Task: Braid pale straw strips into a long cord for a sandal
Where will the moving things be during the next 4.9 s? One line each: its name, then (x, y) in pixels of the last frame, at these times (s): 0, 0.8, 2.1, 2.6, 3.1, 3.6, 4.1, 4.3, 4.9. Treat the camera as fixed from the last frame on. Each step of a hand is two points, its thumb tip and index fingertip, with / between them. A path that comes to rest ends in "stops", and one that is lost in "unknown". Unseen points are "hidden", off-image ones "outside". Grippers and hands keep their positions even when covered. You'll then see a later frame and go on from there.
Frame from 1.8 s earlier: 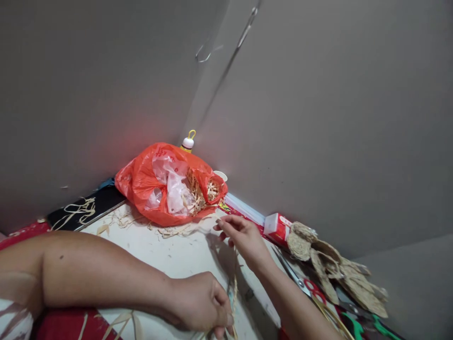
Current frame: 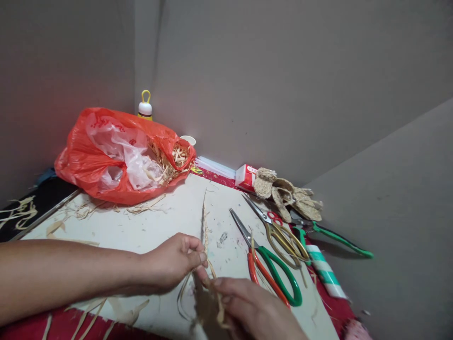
braided straw cord: (206, 236) (202, 227) (202, 228) (203, 228) (204, 231) (206, 231) (204, 226) (202, 227) (212, 234)
loose pale straw strip: (219, 304) (181, 286) (201, 259) (200, 265) (196, 277) (197, 273) (203, 270) (225, 262) (327, 238)
left hand: (217, 257)/(206, 265) (213, 247)/(202, 255) (212, 242)/(198, 251) (209, 247)/(203, 259) (207, 246)/(202, 257) (209, 248)/(201, 258) (211, 241)/(202, 252) (210, 240)/(203, 250) (214, 258)/(204, 270)

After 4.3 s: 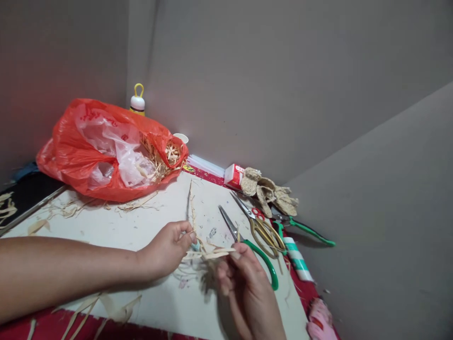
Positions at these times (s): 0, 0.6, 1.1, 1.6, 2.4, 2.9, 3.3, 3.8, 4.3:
braided straw cord: (195, 222) (204, 229) (202, 228) (198, 223) (206, 232) stops
loose pale straw strip: (216, 253) (304, 228) (231, 258) (191, 268) (199, 270) (198, 267) (199, 267) (197, 266) (198, 273)
left hand: (202, 233)/(195, 243) (206, 250)/(196, 262) (208, 245)/(200, 256) (208, 243)/(201, 256) (214, 249)/(201, 261) (210, 253)/(199, 265) (208, 255)/(200, 266) (209, 251)/(202, 264) (212, 257)/(207, 271)
right hand: (229, 248)/(231, 255) (278, 254)/(279, 256) (245, 252)/(250, 259) (203, 307)/(201, 319) (210, 274)/(202, 274) (210, 264)/(207, 274) (209, 268)/(205, 280) (216, 256)/(215, 263) (212, 259)/(212, 268)

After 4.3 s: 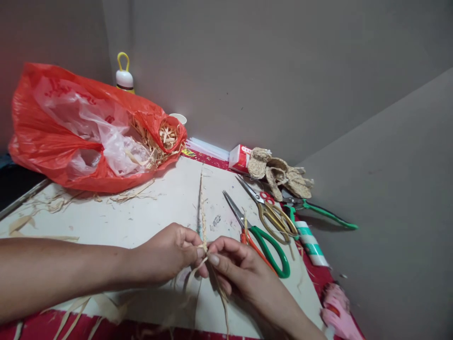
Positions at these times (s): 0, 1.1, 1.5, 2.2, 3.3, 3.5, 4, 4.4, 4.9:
loose pale straw strip: (195, 269) (199, 271) (179, 277) (177, 275) hidden hidden hidden hidden hidden
left hand: (210, 251)/(205, 267) (209, 256)/(205, 272) (217, 256)/(207, 270) (215, 252)/(205, 264) (203, 249)/(201, 268) (201, 255)/(194, 272) (204, 261)/(201, 280) (202, 261)/(205, 271) (211, 244)/(211, 239)
right hand: (211, 254)/(211, 262) (210, 252)/(208, 263) (210, 251)/(210, 261) (208, 249)/(211, 258) (206, 246)/(203, 268) (205, 246)/(204, 270) (204, 247)/(213, 278) (200, 250)/(202, 275) (209, 246)/(212, 264)

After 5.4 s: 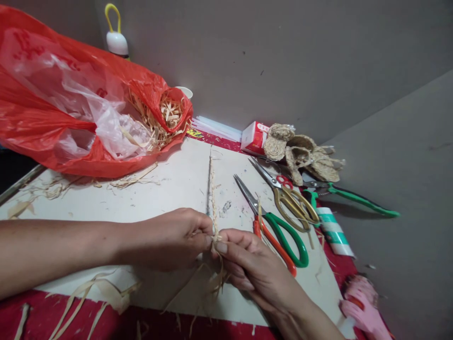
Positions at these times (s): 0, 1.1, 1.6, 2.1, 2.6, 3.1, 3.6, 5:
left hand: (218, 241)/(207, 254) (212, 240)/(196, 246) (222, 245)/(210, 260) (220, 243)/(211, 260) (211, 245)/(199, 259) (224, 247)/(219, 270) (228, 250)/(224, 262) (208, 260)/(218, 280)
right hand: (215, 243)/(217, 258) (211, 246)/(217, 259) (211, 246)/(214, 262) (211, 251)/(213, 267) (208, 259)/(221, 290) (211, 268)/(205, 267) (246, 276)/(249, 303) (206, 242)/(212, 279)

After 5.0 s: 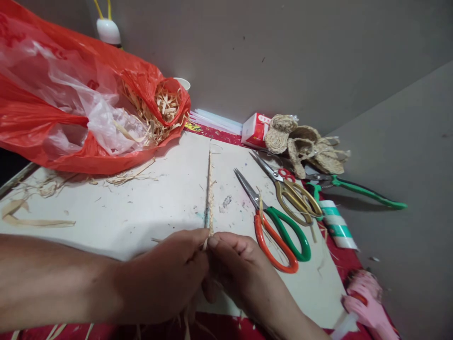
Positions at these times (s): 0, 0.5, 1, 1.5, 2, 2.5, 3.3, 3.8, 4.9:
right hand: (204, 238)/(211, 275) (205, 239)/(213, 267) (209, 238)/(221, 265) (210, 243)/(221, 264) (208, 248)/(215, 266) (239, 225)/(237, 237) (221, 282)/(217, 293) (251, 281)/(248, 289) (223, 250)/(219, 261)

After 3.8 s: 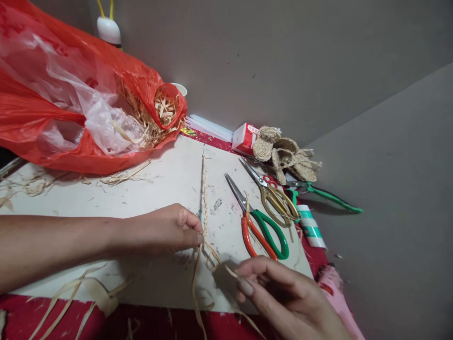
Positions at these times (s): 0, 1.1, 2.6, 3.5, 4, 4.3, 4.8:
left hand: (208, 241)/(200, 253) (210, 242)/(206, 261) (201, 242)/(194, 255) (198, 239)/(188, 254) (205, 238)/(190, 249) (210, 243)/(195, 252) (204, 240)/(193, 257)
right hand: (241, 277)/(237, 286) (216, 250)/(212, 260) (202, 248)/(212, 260) (205, 240)/(212, 265) (206, 235)/(210, 258) (209, 238)/(224, 274) (211, 236)/(210, 259)

